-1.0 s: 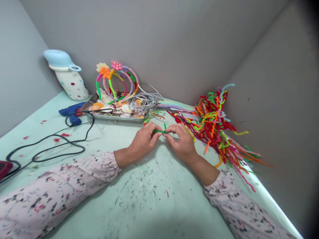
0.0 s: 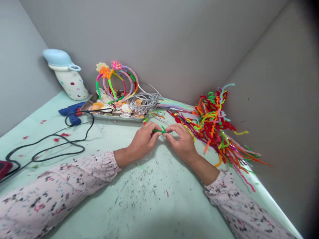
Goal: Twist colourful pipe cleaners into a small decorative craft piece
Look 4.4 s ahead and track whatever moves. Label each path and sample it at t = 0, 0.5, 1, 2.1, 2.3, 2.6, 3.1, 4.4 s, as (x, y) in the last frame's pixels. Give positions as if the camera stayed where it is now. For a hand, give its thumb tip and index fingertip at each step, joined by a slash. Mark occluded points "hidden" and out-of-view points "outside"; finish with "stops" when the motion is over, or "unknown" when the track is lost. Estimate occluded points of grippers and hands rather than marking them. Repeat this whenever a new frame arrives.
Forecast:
right hand: (166, 134)/(165, 132) (165, 134)/(165, 133) (165, 134)/(165, 134) (166, 134)/(165, 139) (166, 134)/(165, 138) (167, 132)/(167, 140) (168, 132)/(165, 137) (166, 134)/(166, 133)

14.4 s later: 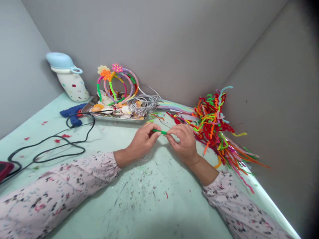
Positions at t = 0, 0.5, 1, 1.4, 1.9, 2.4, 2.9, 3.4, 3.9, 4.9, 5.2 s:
long magenta pipe cleaner: hidden hidden hidden hidden hidden hidden hidden hidden hidden (186, 122) (194, 116)
left hand: (160, 133)/(160, 134) (161, 132)/(162, 133) (161, 133)/(161, 134) (162, 134)/(163, 135) (161, 135)/(163, 136) (162, 136)/(163, 137) (162, 137)/(162, 139) (162, 137)/(163, 138) (163, 135)/(165, 128) (160, 133)/(161, 133) (160, 133)/(164, 131)
right hand: (167, 135)/(167, 134) (168, 135)/(167, 133) (168, 135)/(166, 134) (166, 136)/(166, 137) (166, 137)/(166, 138) (166, 137)/(166, 139) (166, 137)/(168, 141) (166, 136)/(167, 140) (172, 130)/(170, 134) (186, 127)/(186, 125) (193, 115)/(189, 117)

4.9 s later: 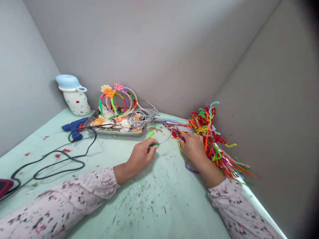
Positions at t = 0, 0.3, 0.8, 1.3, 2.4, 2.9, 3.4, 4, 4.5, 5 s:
wire headband wrapped with green pipe cleaner: (156, 144) (156, 145) (154, 143) (153, 141) (150, 151) (150, 152) (150, 151) (155, 152) stops
long magenta pipe cleaner: (181, 135) (188, 129) (215, 123) (178, 165) (174, 143) (176, 146) (180, 138) (189, 132) (187, 124) (191, 131)
left hand: (157, 147)/(158, 146) (157, 146)/(160, 145) (156, 145)/(159, 143) (155, 143)/(158, 140) (148, 136)/(148, 141) (145, 134)/(145, 140) (149, 134)/(148, 138) (155, 144)/(156, 149) (154, 142)/(153, 147) (154, 145)/(156, 146)
right hand: (181, 139)/(181, 138) (187, 130)/(183, 131) (230, 112)/(223, 112) (162, 147)/(162, 153) (195, 152)/(200, 161) (201, 157)/(208, 164) (209, 136)/(208, 139) (223, 119)/(224, 126) (210, 120)/(208, 123) (170, 137)/(169, 141)

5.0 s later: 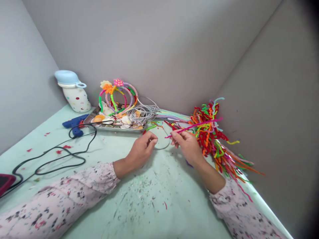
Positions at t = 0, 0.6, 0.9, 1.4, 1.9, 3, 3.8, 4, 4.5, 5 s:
wire headband wrapped with green pipe cleaner: (156, 147) (157, 141) (159, 137) (162, 140) (162, 140) (161, 142) stops
long magenta pipe cleaner: (193, 126) (209, 147) (207, 175) (206, 178) (200, 184) (188, 192) (175, 189) (169, 195) (206, 196) (208, 175)
left hand: (155, 141)/(157, 143) (154, 141)/(157, 141) (159, 138)/(158, 134) (164, 142)/(163, 139) (163, 142)/(163, 140) (159, 143)/(164, 143) (159, 144)/(164, 145) stops
right hand: (172, 133)/(171, 137) (174, 138)/(175, 137) (170, 147)/(171, 146) (169, 146)/(167, 146) (167, 149)/(165, 148) (166, 151)/(162, 149) (165, 147)/(163, 145) stops

